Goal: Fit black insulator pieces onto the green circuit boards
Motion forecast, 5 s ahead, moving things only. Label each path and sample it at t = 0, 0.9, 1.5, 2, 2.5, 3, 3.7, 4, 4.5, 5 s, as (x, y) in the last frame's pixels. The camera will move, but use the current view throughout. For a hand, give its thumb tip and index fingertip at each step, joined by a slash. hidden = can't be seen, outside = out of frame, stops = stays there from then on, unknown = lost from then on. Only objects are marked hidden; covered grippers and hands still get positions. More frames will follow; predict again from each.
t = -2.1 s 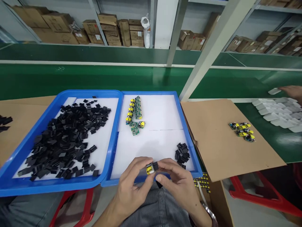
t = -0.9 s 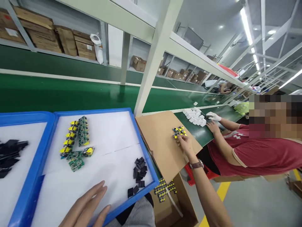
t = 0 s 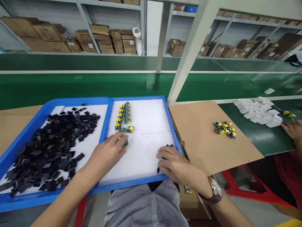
small green circuit board with yellow transformer: (124, 143) (127, 158) (137, 164) (135, 171) (137, 172) (136, 170) (137, 177) (135, 175) (165, 156) (219, 133)
black insulator piece: hidden (150, 160) (142, 161) (140, 167) (141, 168) (143, 168) (142, 173) (138, 172) hidden hidden
left hand: (123, 144)/(127, 138) (129, 163)/(131, 146) (137, 173)/(138, 156) (137, 177)/(139, 165) (136, 178)/(140, 166) (138, 175)/(139, 160) (140, 181)/(138, 169) (140, 177)/(138, 166) (141, 174)/(148, 164) (131, 162)/(138, 155)
right hand: (162, 165)/(161, 172) (152, 159)/(149, 160) (144, 163)/(142, 162) (142, 171)/(141, 172) (144, 172)/(141, 174) (145, 177)/(145, 164) (147, 180)/(142, 172) (144, 182)/(140, 170) (171, 153)/(169, 151) (210, 133)/(225, 122)

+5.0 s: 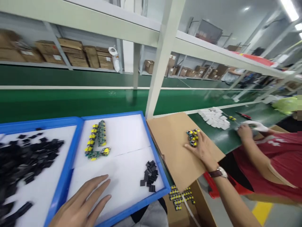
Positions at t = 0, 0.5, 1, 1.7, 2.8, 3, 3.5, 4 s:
small green circuit board with yellow transformer: (106, 151) (107, 153) (116, 189) (113, 198) (120, 204) (121, 204) (124, 204) (123, 204)
black insulator piece: hidden hidden (136, 185) (123, 196) (126, 199) (126, 199) (127, 199) (128, 198)
left hand: (106, 198)/(115, 186) (107, 158)/(111, 153) (114, 194)/(117, 178) (112, 206)/(115, 185) (122, 213)/(123, 195) (122, 211)/(123, 197) (123, 213)/(127, 198) (123, 212)/(127, 194)
right hand: (186, 143)/(196, 131) (157, 174)/(153, 167) (140, 185)/(132, 187) (128, 195)/(121, 194) (130, 201)/(125, 203) (130, 202)/(126, 203) (130, 201)/(127, 204) (129, 202)/(128, 198)

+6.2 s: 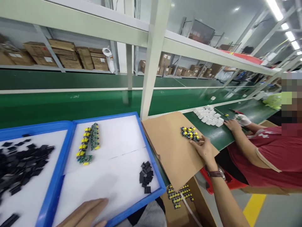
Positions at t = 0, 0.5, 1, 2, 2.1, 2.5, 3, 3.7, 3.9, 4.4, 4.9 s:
small green circuit board with yellow transformer: (87, 160) (87, 160) (87, 160) (91, 174) (97, 183) (89, 201) stops
strip of joined green circuit boards: (84, 144) (84, 144) (84, 144) (84, 144) (84, 144) (83, 154) outside outside outside outside outside
right hand: (191, 141)/(202, 135) (176, 200)/(171, 162) (173, 193)/(173, 166) (135, 180)/(128, 176) (131, 182)/(123, 175) (118, 183)/(109, 176) (100, 212)/(91, 191) outside/(85, 203) outside/(72, 223) outside outside/(81, 207)

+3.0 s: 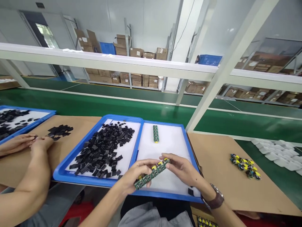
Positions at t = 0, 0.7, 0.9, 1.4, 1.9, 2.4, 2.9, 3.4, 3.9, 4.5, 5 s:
strip of joined green circuit boards: (152, 173) (146, 171) (151, 165) (154, 171) (154, 165) (155, 167) hidden hidden hidden hidden hidden
strip of joined green circuit boards: (156, 133) (156, 133) (156, 133) (156, 133) (156, 133) (156, 133) (156, 133) (157, 130) (159, 166) (140, 169) (141, 171)
left hand: (152, 169)/(160, 163) (151, 167)/(155, 177) (154, 166)/(157, 173) (161, 169)/(159, 165) (153, 154)/(151, 152) (148, 159)/(152, 159) (153, 181)/(157, 163) (162, 137)/(157, 128) (161, 158)/(170, 155) (146, 158)/(146, 156) (148, 159)/(147, 157)
right hand: (167, 165)/(162, 153) (159, 177)/(156, 158) (157, 170)/(152, 163) (160, 179)/(154, 168) (158, 176)/(156, 158) (157, 177)/(156, 161) (168, 176)/(165, 162) (168, 183)/(163, 165) (180, 161)/(175, 149) (158, 167)/(156, 157) (158, 165)/(156, 155)

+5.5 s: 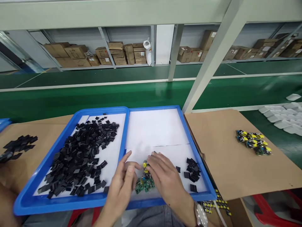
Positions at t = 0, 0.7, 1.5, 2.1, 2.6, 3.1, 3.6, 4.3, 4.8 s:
strip of joined green circuit boards: (135, 177) (134, 169) hidden hidden hidden hidden hidden hidden hidden
small green circuit board with yellow transformer: hidden hidden (151, 152) (151, 152) (151, 152) (151, 152) (151, 152) (172, 178) (170, 182)
black insulator piece: hidden hidden hidden (177, 170) (184, 173) (185, 178) (190, 175) (180, 177) (175, 181)
left hand: (136, 164)/(134, 154) (143, 168)/(140, 152) (137, 177)/(137, 159) (147, 155)/(147, 145) (181, 177)/(188, 170) (185, 179)/(184, 182) (151, 153)/(154, 143) (172, 186)/(172, 171) (168, 189)/(170, 176)
right hand: (149, 171)/(144, 161) (154, 183)/(158, 154) (167, 175)/(166, 152) (180, 171)/(175, 171) (187, 176)/(185, 168) (187, 184)/(187, 180) (195, 176)/(190, 174) (183, 181)/(181, 180) (179, 186)/(174, 183)

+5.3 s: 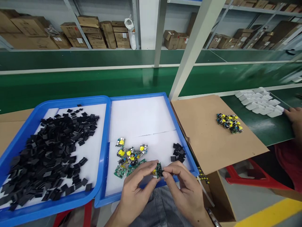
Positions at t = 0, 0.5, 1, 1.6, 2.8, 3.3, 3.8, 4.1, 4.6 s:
small green circuit board with yellow transformer: (158, 170) (157, 171) (158, 174) (158, 175) (155, 178) (223, 128) (218, 124) stops
black insulator piece: (162, 172) (160, 169) (161, 172) (162, 173) (154, 177) hidden hidden hidden hidden
left hand: (155, 177)/(157, 166) (156, 178)/(159, 167) (157, 180)/(161, 169) (158, 182)/(162, 171) (154, 180)/(156, 171) unknown
right hand: (167, 173)/(162, 172) (166, 173)/(161, 174) (165, 173)/(161, 174) (165, 175)/(163, 178) (156, 190)/(155, 179) (223, 125)/(222, 127) (224, 132)/(223, 132) (178, 145)/(174, 145) (163, 173)/(158, 176)

